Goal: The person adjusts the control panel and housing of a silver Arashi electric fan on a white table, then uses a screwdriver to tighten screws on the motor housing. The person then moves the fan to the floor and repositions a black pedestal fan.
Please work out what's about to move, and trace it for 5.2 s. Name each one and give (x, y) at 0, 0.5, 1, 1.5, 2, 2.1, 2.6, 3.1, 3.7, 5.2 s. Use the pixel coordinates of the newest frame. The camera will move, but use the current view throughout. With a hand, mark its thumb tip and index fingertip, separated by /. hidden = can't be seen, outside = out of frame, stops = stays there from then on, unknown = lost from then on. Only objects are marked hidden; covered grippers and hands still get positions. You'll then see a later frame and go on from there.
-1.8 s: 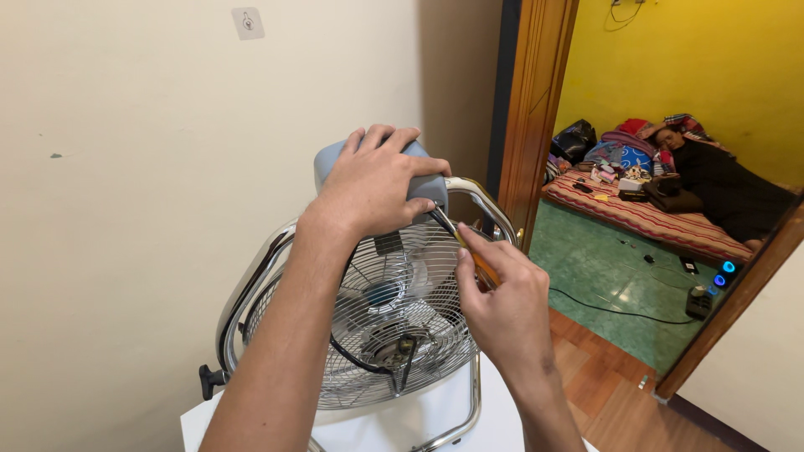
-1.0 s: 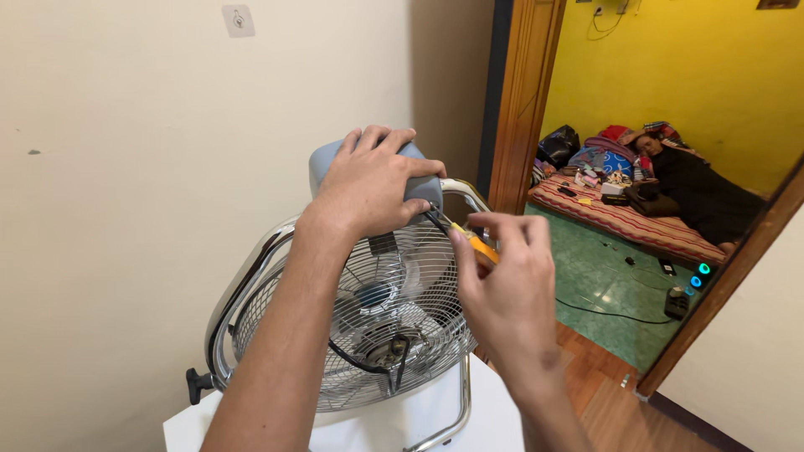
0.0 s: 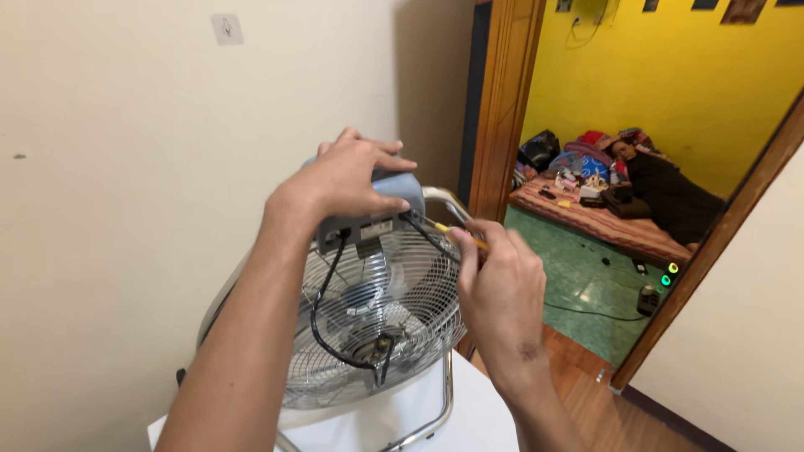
silver Arashi fan with blue blades: (352, 308) (342, 307) (338, 306) (341, 305) (338, 307) (338, 307) (337, 307) (338, 310) (329, 315) (327, 318)
orange and yellow screwdriver: (455, 234) (446, 246) (442, 242) (442, 250) (444, 247) (448, 244) (446, 240) (444, 248) (384, 288) (368, 289)
left hand: (404, 213)/(409, 170) (409, 193)/(404, 167) (409, 196)/(408, 170) (413, 199)/(409, 171) (413, 201)/(409, 172) (414, 201)/(410, 173) (414, 201)/(409, 173) (413, 205)/(411, 175) (354, 171)/(346, 136) (363, 236)/(360, 156)
right hand: (459, 230)/(470, 226) (446, 244)/(457, 253) (456, 229)/(467, 238) (438, 238)/(456, 241) (433, 236)/(460, 227) (452, 233)/(470, 229) (451, 241)/(460, 238) (436, 242)/(448, 245) (376, 297)/(390, 282) (358, 290)/(371, 275)

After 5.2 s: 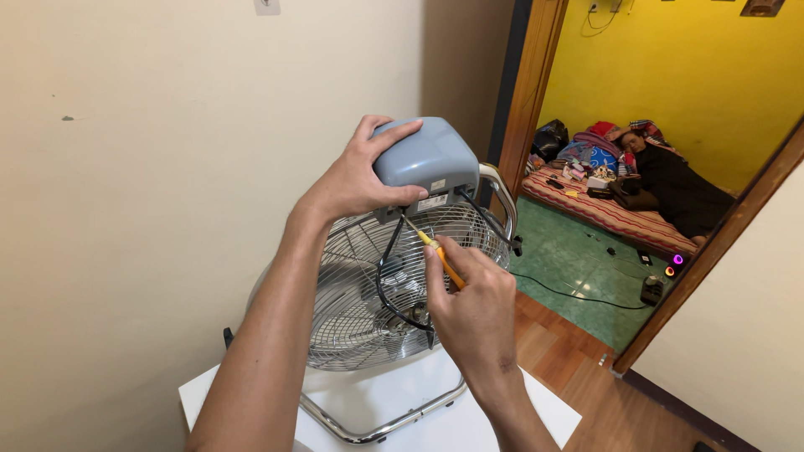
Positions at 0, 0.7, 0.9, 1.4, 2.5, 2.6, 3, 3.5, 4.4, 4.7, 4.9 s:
left hand: (421, 202)/(418, 125) (397, 212)/(419, 122) (397, 212)/(420, 123) (396, 212)/(420, 123) (410, 170)/(424, 135) (410, 172)/(422, 137) (410, 173)/(422, 137) (414, 177)/(424, 140) (416, 181)/(424, 141) (416, 190)/(422, 142) (418, 196)/(424, 142)
right hand: (427, 249)/(435, 236) (429, 249)/(433, 237) (428, 249)/(434, 238) (425, 245)/(431, 238) (420, 245)/(436, 238) (438, 237)/(440, 237) (431, 241)/(437, 240) (435, 233)/(443, 233) (440, 238)/(459, 231) (426, 240)/(439, 240) (441, 241)/(439, 254)

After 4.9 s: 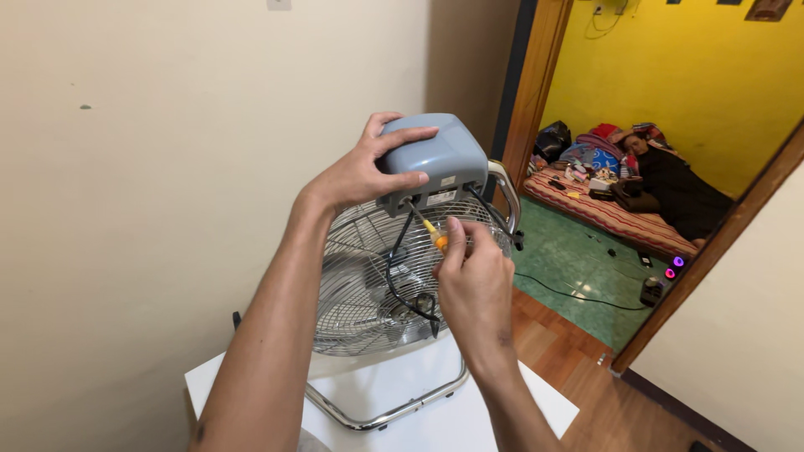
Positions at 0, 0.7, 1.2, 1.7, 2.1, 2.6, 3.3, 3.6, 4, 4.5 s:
orange and yellow screwdriver: (437, 237) (441, 232) (442, 232) (438, 232) (438, 236) (437, 237) (432, 234) (430, 233) (462, 228) (504, 221)
left hand: (425, 184)/(432, 132) (427, 184)/(432, 135) (428, 185)/(435, 136) (427, 186)/(432, 136) (428, 186)/(435, 136) (429, 186)/(436, 137) (430, 195)/(437, 139) (431, 195)/(437, 140) (432, 188)/(439, 136) (468, 187)/(466, 138)
right hand: (447, 226)/(445, 239) (435, 224)/(450, 219) (433, 226)/(441, 233) (440, 229)/(446, 227) (432, 232)/(444, 242) (429, 235)/(440, 233) (433, 223)/(427, 251) (426, 228)/(431, 245) (456, 231)/(461, 232) (503, 222)/(504, 209)

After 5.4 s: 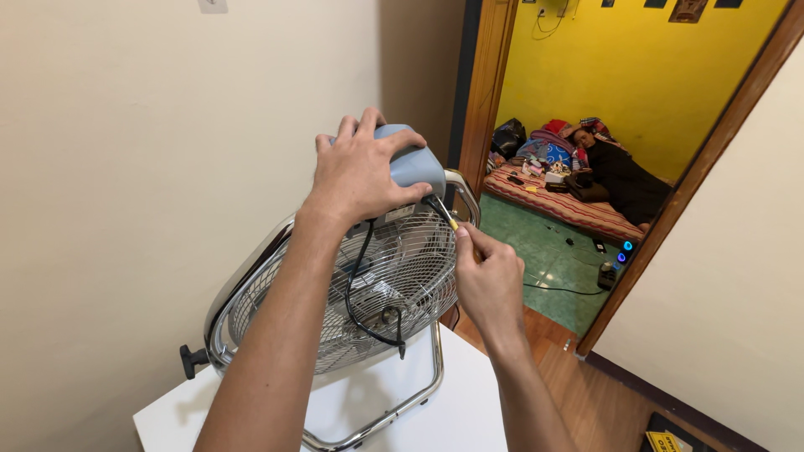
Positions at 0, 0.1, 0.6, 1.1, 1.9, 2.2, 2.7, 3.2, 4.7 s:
silver Arashi fan with blue blades: (352, 280) (351, 280) (353, 279) (352, 280) (357, 282) (357, 280) (384, 273) (414, 316) (343, 356)
orange and yellow screwdriver: (459, 231) (458, 231) (455, 234) (465, 229) (497, 242) (516, 196) (501, 178) (557, 236) (111, 232)
left hand: (424, 199)/(417, 149) (424, 199)/(417, 149) (425, 198)/(417, 148) (424, 197)/(418, 147) (424, 195)/(416, 144) (435, 230)/(436, 191) (481, 233)/(453, 239) (457, 245)/(411, 291) (454, 306)/(425, 317)
right hand: (462, 232)/(464, 228) (463, 230)/(465, 225) (458, 236)/(457, 226) (461, 231)/(465, 220) (478, 227)/(475, 245) (488, 192)/(500, 201) (460, 203)/(480, 199) (478, 285)/(489, 276) (148, 288)/(110, 285)

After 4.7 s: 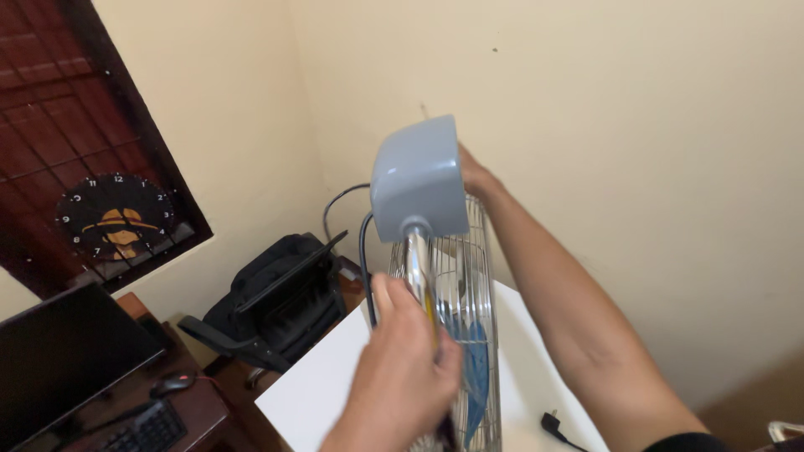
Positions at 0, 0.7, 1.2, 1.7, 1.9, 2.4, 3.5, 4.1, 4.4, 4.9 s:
silver Arashi fan with blue blades: (440, 308) (475, 330) (468, 331) stops
orange and yellow screwdriver: (428, 118) (647, 207) (662, 365) outside outside (621, 445) (585, 417) stops
black power cord with plug: (553, 426) (553, 426) (553, 426) (553, 426) (553, 426) (553, 426) outside outside outside outside
left hand: (441, 339)/(411, 303) (376, 203)/(377, 188) (474, 350)/(478, 332) outside outside outside outside outside outside outside
right hand: (417, 158)/(418, 147) (634, 197)/(628, 221) (651, 367)/(644, 373) outside outside (621, 447)/(623, 439) outside outside outside outside

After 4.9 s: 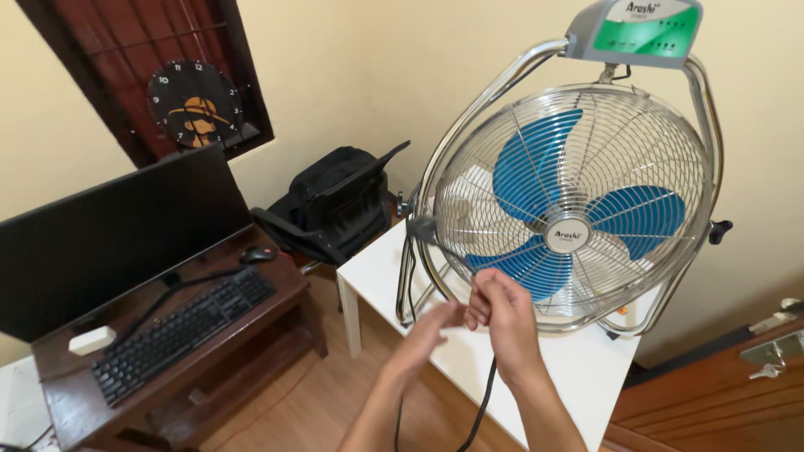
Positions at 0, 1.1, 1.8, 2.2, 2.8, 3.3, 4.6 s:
silver Arashi fan with blue blades: (568, 211) (568, 211) (568, 211) (568, 211) (541, 202) (525, 203) (549, 233)
black power cord with plug: (433, 241) (383, 216) (370, 108) (433, 94) (507, 79) (481, 45) (458, 77)
left hand: (450, 306)/(462, 313) (371, 198)/(378, 197) (351, 234)/(368, 220) (412, 98)/(400, 72) (509, 116)/(512, 126) (502, 118)/(490, 138) (606, 41)/(587, 65)
right hand: (483, 278)/(476, 295) (418, 238)/(396, 246) (391, 145)/(391, 146) (501, 86)/(517, 76) (543, 62)/(566, 64) (531, 43)/(566, 43) (555, 101)/(553, 142)

